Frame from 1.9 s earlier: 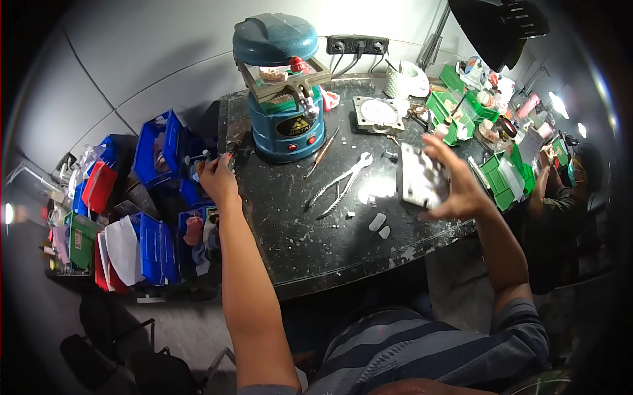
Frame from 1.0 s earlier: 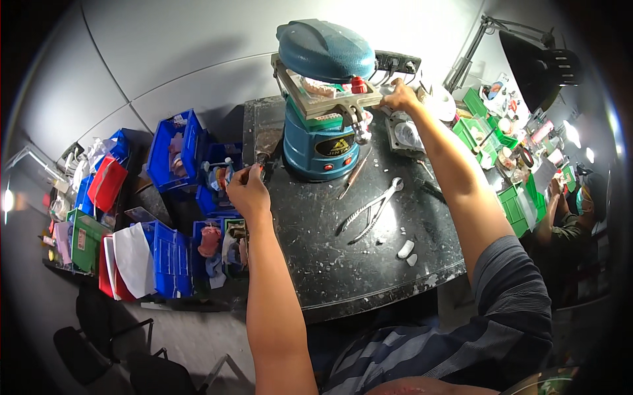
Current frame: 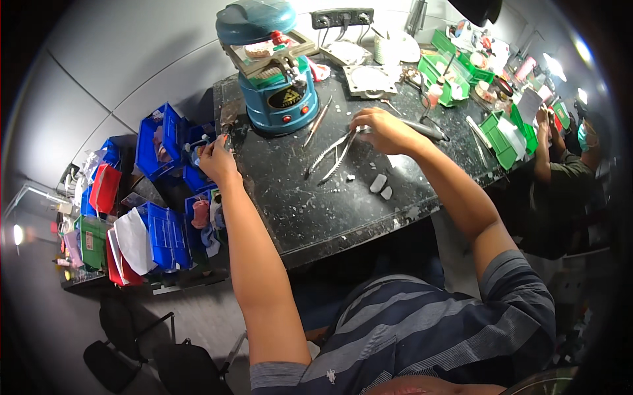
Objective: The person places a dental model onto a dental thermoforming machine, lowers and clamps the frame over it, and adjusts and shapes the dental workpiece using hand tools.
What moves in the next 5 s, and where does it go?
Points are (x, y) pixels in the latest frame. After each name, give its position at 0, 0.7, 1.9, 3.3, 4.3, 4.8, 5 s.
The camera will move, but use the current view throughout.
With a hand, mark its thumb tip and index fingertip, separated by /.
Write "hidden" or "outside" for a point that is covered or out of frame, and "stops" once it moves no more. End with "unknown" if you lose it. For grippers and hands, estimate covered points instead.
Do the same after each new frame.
scraper with orange and black handle: (226, 131) (222, 139) (233, 119) stops
wax knife with wooden handle: (318, 120) (319, 131) (304, 48) (294, 51) (293, 50) (302, 46) (307, 41)
left hand: (220, 134)/(225, 136) (218, 135)/(220, 139) (230, 128)/(228, 126) stops
right hand: (362, 135)/(351, 127) (331, 122)/(326, 122) (307, 54)/(301, 44) (295, 50)/(296, 44) (295, 48)/(296, 41) (297, 44)/(298, 40) (310, 39)/(304, 34)

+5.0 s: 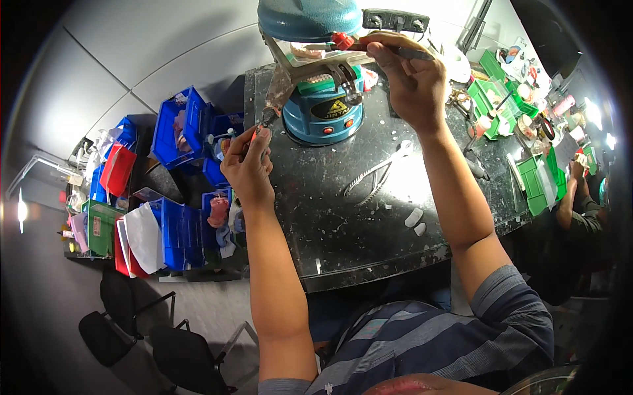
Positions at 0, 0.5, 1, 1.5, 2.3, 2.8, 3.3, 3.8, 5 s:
scraper with orange and black handle: (269, 116) (269, 116) (269, 116) (269, 116) (269, 116) (269, 117) (265, 116) (251, 126) (246, 126)
wax knife with wooden handle: (370, 48) (365, 49) (365, 50) (363, 50) (362, 49) (345, 47) (405, 30) (445, 92) (426, 162)
left hand: (262, 127)/(261, 124) (263, 128)/(260, 124) (264, 127)/(261, 123) (265, 127)/(261, 123) (265, 127)/(260, 123) (264, 127)/(261, 125) (260, 127)/(257, 125) (248, 130)/(248, 132) (246, 132)/(248, 137)
right hand: (372, 46)/(365, 38) (371, 47)/(363, 41) (370, 49)/(363, 41) (369, 51)/(361, 44) (368, 48)/(361, 39) (351, 51)/(351, 35) (419, 18)/(411, 26) (457, 71)/(443, 79) (420, 133)/(422, 161)

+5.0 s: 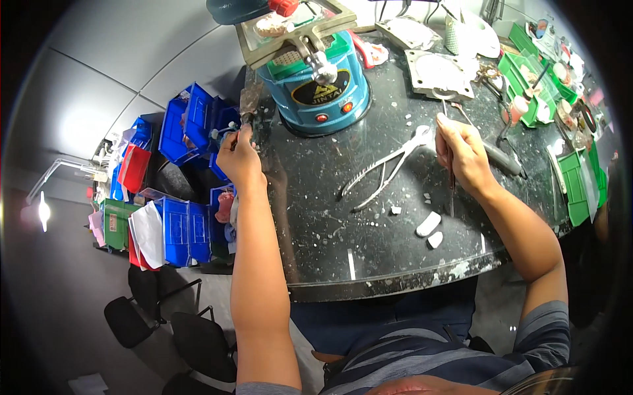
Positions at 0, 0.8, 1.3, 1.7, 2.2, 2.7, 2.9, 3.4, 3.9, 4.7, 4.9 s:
right hand: (440, 117)/(445, 153) (438, 121)/(441, 155) (434, 122)/(440, 156) (433, 122)/(440, 157) (433, 124)/(440, 157) (432, 124)/(439, 157) stops

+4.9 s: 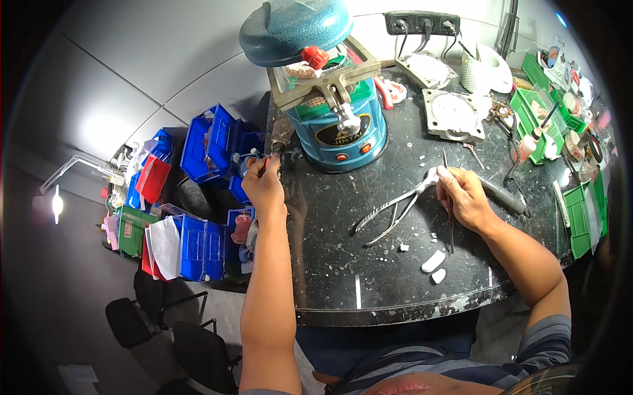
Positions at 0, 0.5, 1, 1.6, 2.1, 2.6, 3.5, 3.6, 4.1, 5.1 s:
wax knife with wooden handle: (449, 201) (449, 202) (449, 202) (450, 202) (450, 202) (450, 202) (450, 204) (450, 203) (451, 204) (467, 207)
left hand: (275, 153)/(275, 154) (275, 153)/(274, 154) (274, 153)/(274, 154) (275, 153)/(274, 154) (275, 153)/(274, 154) (275, 153)/(274, 153) (271, 159)/(271, 159) (270, 160)/(270, 160) (273, 159)/(273, 162) (285, 165)/(280, 165)

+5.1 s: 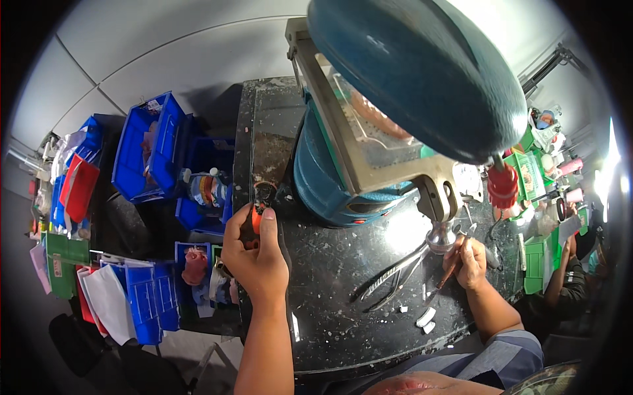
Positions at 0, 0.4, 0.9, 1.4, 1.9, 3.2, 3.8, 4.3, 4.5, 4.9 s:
scraper with orange and black handle: (263, 194) (273, 195) (273, 197) (262, 187) (256, 186) (260, 205) (270, 193) (279, 196) (279, 200) (279, 206)
wax knife with wooden handle: (454, 263) (455, 278) (448, 283) (444, 265) (438, 269) (436, 272) (541, 227) hidden hidden hidden
teal thermoformer heater hood with red knob: (420, 74) (420, 74) (420, 74) (420, 74) (420, 74) (420, 74) (420, 74) (454, 97) (472, 105) (516, 102)
left hand: (268, 208)/(257, 203) (280, 216)/(265, 208) (280, 215)/(266, 209) (264, 198)/(256, 195) (258, 198)/(250, 195) (275, 213)/(260, 205) (288, 213)/(269, 200) (294, 220)/(273, 205) (295, 222)/(272, 207) (296, 226)/(270, 210)
right hand: (467, 238)/(446, 254) (462, 255)/(453, 258) (460, 255)/(450, 252) (463, 232)/(442, 244) (458, 248)/(440, 259) (450, 255)/(440, 260) (483, 223)/(527, 184) (537, 167)/(542, 151) (549, 157)/(546, 142) (563, 148)/(553, 138)

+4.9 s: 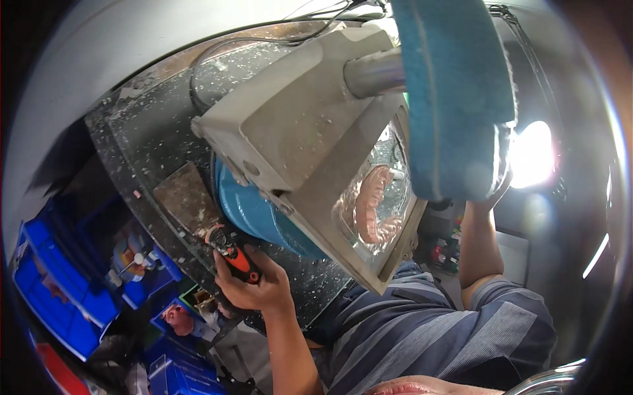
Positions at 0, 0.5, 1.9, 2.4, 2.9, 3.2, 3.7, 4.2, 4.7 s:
scraper with orange and black handle: (218, 237) (219, 237) (197, 267) (200, 249) (203, 233) (193, 231) (195, 224) (198, 223) (189, 219)
wax knife with wooden handle: hidden hidden hidden hidden hidden (461, 180) (456, 225) (366, 221) (360, 208)
teal thermoformer heater hood with red knob: (460, 99) (516, 97) hidden hidden (409, 104) (416, 147) (444, 197) stops
left hand: (245, 244)/(216, 248) (248, 244)/(218, 250) (226, 239)/(206, 240) (207, 251)/(195, 249) (222, 230)/(203, 233) (215, 234)/(194, 239) (218, 227)/(194, 231) (216, 228)/(192, 231) (211, 224)/(182, 228)

